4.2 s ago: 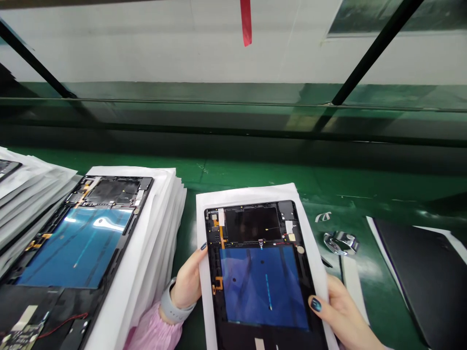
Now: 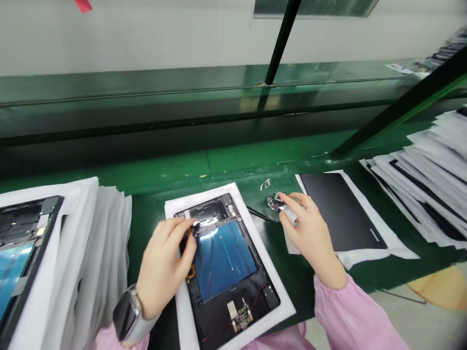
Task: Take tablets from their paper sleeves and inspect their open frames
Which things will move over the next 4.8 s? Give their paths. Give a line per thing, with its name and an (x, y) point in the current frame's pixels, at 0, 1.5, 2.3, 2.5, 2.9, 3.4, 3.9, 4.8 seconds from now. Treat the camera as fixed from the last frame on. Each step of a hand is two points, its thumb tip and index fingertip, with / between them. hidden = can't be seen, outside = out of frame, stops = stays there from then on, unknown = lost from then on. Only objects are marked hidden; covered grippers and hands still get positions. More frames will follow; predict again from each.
open tablet frame: (223, 264) (216, 274) stops
black tweezers: (260, 215) hidden (264, 216) (281, 253) (271, 271) (242, 208) (214, 197) (231, 208)
blue film sheet: (223, 259) (222, 267) (214, 268) (213, 269) (215, 269) (218, 268) (221, 267) (224, 266)
left hand: (189, 236)/(195, 222) (221, 232)/(222, 235) (207, 229)/(217, 234) (207, 230)/(216, 235) (206, 233)/(212, 233) (208, 229)/(213, 232) (210, 228)/(213, 232) (219, 235)/(230, 229)
right hand: (286, 211)/(280, 197) (243, 231)/(234, 229) (267, 221)/(265, 223) (279, 261)/(279, 263) (280, 285)/(274, 283) (244, 209)/(242, 208) (208, 212)/(216, 209) (221, 209)/(231, 214)

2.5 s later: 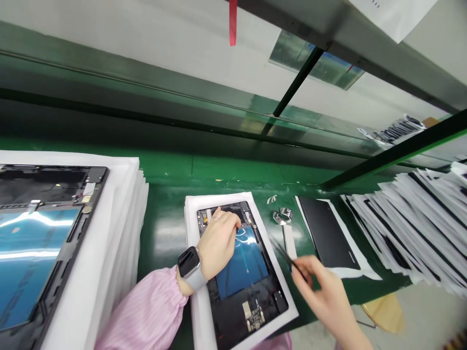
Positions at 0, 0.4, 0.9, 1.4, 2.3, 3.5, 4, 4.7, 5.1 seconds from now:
open tablet frame: (238, 268) (238, 268) (238, 268) (238, 268) (238, 268) (238, 268) (238, 268) (233, 274) (232, 276)
black tweezers: (290, 260) (280, 275) (261, 214) (238, 199) (252, 212) (252, 217) (277, 220) (267, 222) (267, 223)
blue film sheet: (241, 263) (243, 264) (245, 263) (248, 263) (247, 264) (246, 265) (243, 278) (231, 276) (226, 275)
left hand: (229, 228)/(240, 234) (227, 231)/(237, 232) (230, 228)/(237, 231) (233, 227)/(238, 230) (239, 235)/(249, 231) (240, 235)/(248, 233) (233, 242)/(239, 254) (216, 243)/(223, 256) (220, 243)/(223, 254)
right hand: (292, 265)/(291, 267) (294, 285)/(288, 283) (269, 215)/(266, 213) (237, 211)/(241, 211) (251, 211)/(256, 216) (250, 216)/(252, 221) (288, 211)/(279, 217) (279, 226)/(261, 220) (233, 237)/(230, 241)

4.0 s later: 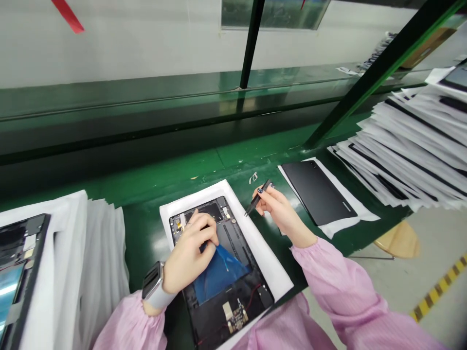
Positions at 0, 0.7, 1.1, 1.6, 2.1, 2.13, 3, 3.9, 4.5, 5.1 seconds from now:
open tablet frame: (218, 269) (218, 268) (215, 270) (218, 257) stops
blue film sheet: (219, 272) (211, 273) (202, 276) (198, 280) (205, 274) (205, 274) (210, 273) (205, 249) (208, 257) (207, 255)
black ribbon cable: hidden (220, 260) (220, 260) (219, 266) (226, 274) (226, 274) (236, 258) (237, 258) (237, 258) (231, 254)
left hand: (209, 238)/(215, 249) (194, 245)/(202, 255) (196, 244)/(198, 254) (193, 242)/(200, 252) (193, 238)/(203, 245) (193, 238)/(203, 245) (213, 265)/(219, 260) (231, 275)/(226, 257) (226, 310)/(248, 294) (245, 318)/(251, 288)
right hand: (257, 189)/(255, 197) (258, 206)/(240, 205) (212, 233)/(210, 237) (220, 245)/(221, 254) (252, 282)/(253, 301) (256, 286)/(256, 306) (249, 254)/(242, 260) unknown

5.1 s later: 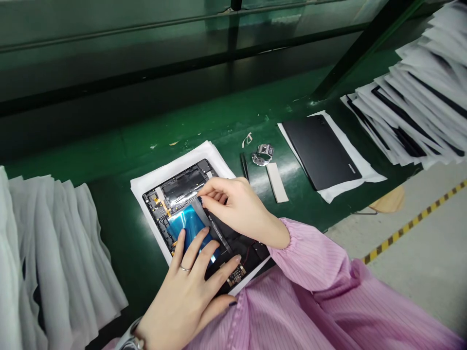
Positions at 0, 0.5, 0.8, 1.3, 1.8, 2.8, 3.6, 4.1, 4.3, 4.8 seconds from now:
black ribbon cable: (217, 229) (216, 229) (215, 227) (215, 227) (212, 225) (224, 240) (219, 232) (216, 227) stops
left hand: (233, 288)/(240, 259) (229, 279)/(235, 255) (222, 271)/(231, 251) (217, 265)/(229, 249) (215, 265)/(227, 249) (211, 269)/(220, 244) (210, 263)/(219, 241) (212, 260)/(217, 237) (213, 261)/(218, 237) (212, 270)/(222, 246)
right hand: (205, 197)/(199, 202) (205, 195)/(199, 201) (205, 195)/(198, 199) (204, 195)/(197, 200) (209, 199)/(197, 188) (219, 228)/(219, 238) (216, 220)/(214, 230) (216, 217)/(212, 226) (214, 215)/(210, 223) (213, 209)/(209, 215)

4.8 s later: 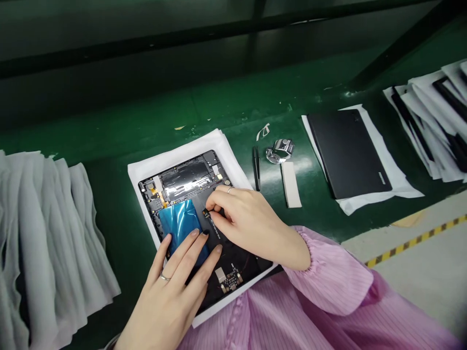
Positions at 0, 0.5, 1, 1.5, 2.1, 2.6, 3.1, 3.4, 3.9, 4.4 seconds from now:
blue film sheet: (182, 227) (182, 222) (179, 218) (184, 224) stops
left hand: (209, 275)/(222, 251) (212, 258)/(215, 234) (217, 250)/(209, 221) (210, 253)/(211, 223) (198, 253)/(209, 228) (196, 252)/(206, 228) (196, 252)/(207, 227) (197, 253)/(207, 228) (196, 254)/(206, 227) (197, 253)/(201, 224)
right hand: (216, 209)/(212, 216) (218, 207)/(211, 211) (218, 205)/(211, 202) (213, 193)/(211, 196) (227, 224)/(230, 235) (240, 273)/(227, 261) (230, 265)/(219, 248) (223, 254)/(216, 241) (214, 231)/(209, 220) (198, 203)/(199, 199)

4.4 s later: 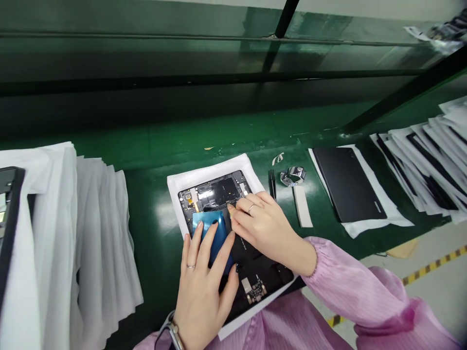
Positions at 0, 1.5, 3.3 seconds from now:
blue film sheet: (213, 235) (243, 232) (236, 239)
left hand: (225, 263)/(233, 234) (251, 238)/(250, 220) (194, 270)/(195, 241)
right hand: (231, 215)/(229, 211) (278, 226)/(264, 214) (270, 192)/(265, 180)

